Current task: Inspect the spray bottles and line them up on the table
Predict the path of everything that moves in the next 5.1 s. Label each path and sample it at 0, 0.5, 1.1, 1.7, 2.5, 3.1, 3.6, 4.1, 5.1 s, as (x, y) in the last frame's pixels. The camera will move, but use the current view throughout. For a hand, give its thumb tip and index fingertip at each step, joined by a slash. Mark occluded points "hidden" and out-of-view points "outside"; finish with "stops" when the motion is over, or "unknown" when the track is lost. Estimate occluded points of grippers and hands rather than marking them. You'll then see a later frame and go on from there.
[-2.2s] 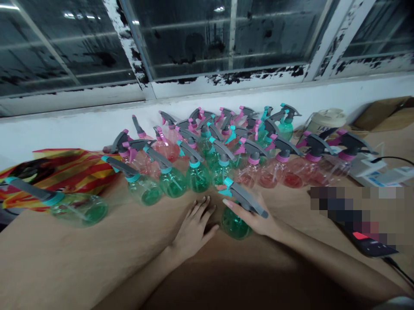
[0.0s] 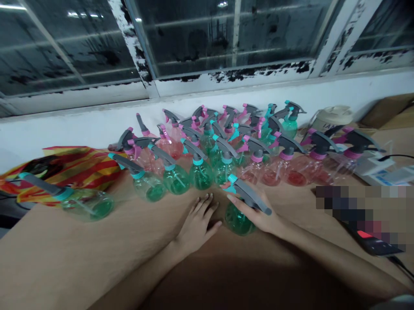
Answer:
green spray bottle: (241, 213) (241, 212) (241, 212) (241, 213) (240, 211) (242, 215) (162, 238) (121, 209) (121, 193)
right hand: (232, 199)/(226, 189) (231, 199)/(225, 188) (231, 199)/(226, 185) (232, 197)/(230, 194) (226, 205)/(233, 198) (237, 219)/(239, 208) (143, 251)/(149, 228) (94, 213)/(111, 194) (139, 194)/(150, 179)

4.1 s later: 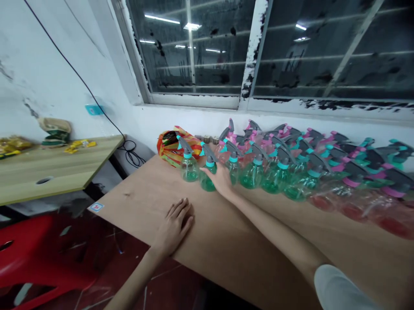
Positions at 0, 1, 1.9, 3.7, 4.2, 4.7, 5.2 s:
green spray bottle: (209, 174) (209, 162) stops
green spray bottle: (232, 167) (230, 169) (272, 217) (352, 229) stops
left hand: (191, 217)/(192, 204) (206, 217)/(204, 201) (261, 246)/(250, 202) (313, 241)/(309, 218) stops
right hand: (203, 167)/(210, 161) (233, 167)/(238, 160) (270, 219)/(282, 207) (360, 206)/(351, 206) (345, 209)/(336, 196) (352, 207)/(353, 206) (351, 207)/(341, 194)

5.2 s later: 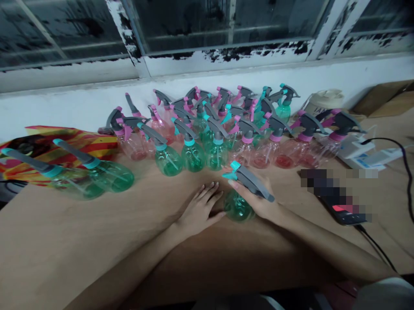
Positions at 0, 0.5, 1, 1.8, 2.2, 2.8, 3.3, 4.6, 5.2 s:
green spray bottle: (240, 199) (240, 199) (241, 200) (240, 199) (241, 200) (240, 199) (240, 199) (243, 204) (145, 199)
left hand: (225, 214)/(223, 193) (225, 214)/(222, 192) (225, 214)/(222, 193) (225, 214)/(222, 193) (226, 214)/(224, 193) (225, 214)/(223, 192) (225, 215)/(222, 193) (220, 216)/(219, 197) (131, 233)/(136, 216)
right hand: (232, 184)/(226, 172) (232, 185)/(226, 174) (231, 185)/(230, 182) (231, 186)/(225, 177) (231, 186)/(228, 181) (230, 185)/(225, 176) (231, 185)/(225, 174) (247, 206)/(247, 191) (139, 197)/(141, 186)

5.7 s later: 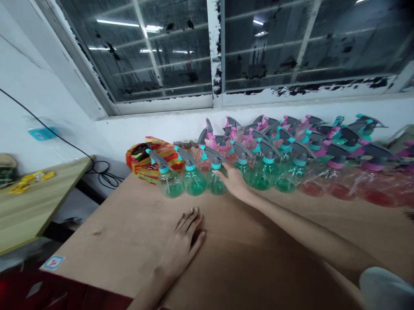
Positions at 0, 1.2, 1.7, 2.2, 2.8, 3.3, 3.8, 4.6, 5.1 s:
green spray bottle: (242, 168) (250, 191) (325, 233) (351, 223) (358, 223) (354, 223) (358, 223) (356, 220) (359, 222)
left hand: (204, 233)/(204, 217) (215, 233)/(213, 213) (326, 262)/(313, 218) (296, 233)/(289, 208) (294, 227)/(289, 208) (293, 226)/(289, 207) (292, 226)/(291, 207) stops
right hand: (216, 170)/(215, 164) (248, 188)/(252, 174) (342, 230)/(330, 201) (346, 202)/(335, 185) (357, 198)/(351, 204) (342, 203)/(330, 188) (350, 205)/(342, 200) (350, 199)/(346, 193) (350, 200)/(345, 199)

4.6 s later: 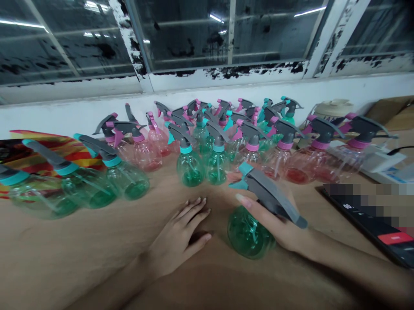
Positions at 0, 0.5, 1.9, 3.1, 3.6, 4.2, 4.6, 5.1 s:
green spray bottle: (252, 224) (255, 226) (255, 228) (254, 228) (255, 235) (255, 238) (218, 225) (159, 187)
left hand: (208, 235)/(211, 211) (208, 235)/(212, 210) (210, 235)/(211, 210) (208, 233)/(211, 211) (209, 234)/(211, 211) (209, 235)/(210, 215) (181, 254)/(189, 230) (135, 262)/(145, 235)
right hand: (239, 199)/(237, 191) (236, 202)/(238, 199) (239, 202)/(238, 201) (241, 201)/(233, 193) (239, 210)/(234, 200) (260, 251)/(261, 187) (213, 232)/(219, 214) (140, 186)/(161, 177)

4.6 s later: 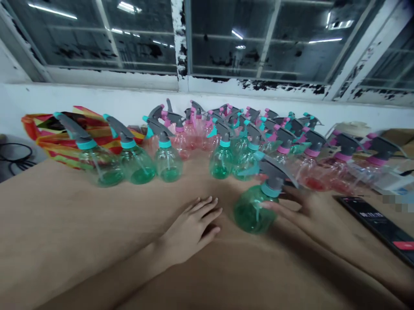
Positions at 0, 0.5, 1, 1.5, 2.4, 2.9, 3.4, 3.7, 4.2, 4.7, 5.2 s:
green spray bottle: (258, 204) (198, 170) (194, 159) (194, 156) stops
green spray bottle: (222, 158) (222, 158) (222, 158) (219, 159) (236, 205) (287, 221) (285, 202) stops
left hand: (217, 227)/(222, 210) (177, 228)/(183, 208) (176, 228)/(182, 208) (175, 226)/(182, 208) (235, 233)/(227, 191) (295, 259)/(276, 203) (244, 222)/(245, 192) (241, 218)/(242, 194) stops
right hand: (265, 202)/(262, 194) (191, 163)/(201, 160) (188, 152)/(198, 144) (223, 151)/(230, 145) (245, 202)/(252, 192) (292, 197)/(284, 179) (278, 174)/(274, 171) (281, 173)/(281, 178) (277, 178)/(265, 164) (278, 179)/(269, 171) (279, 179)/(270, 168)

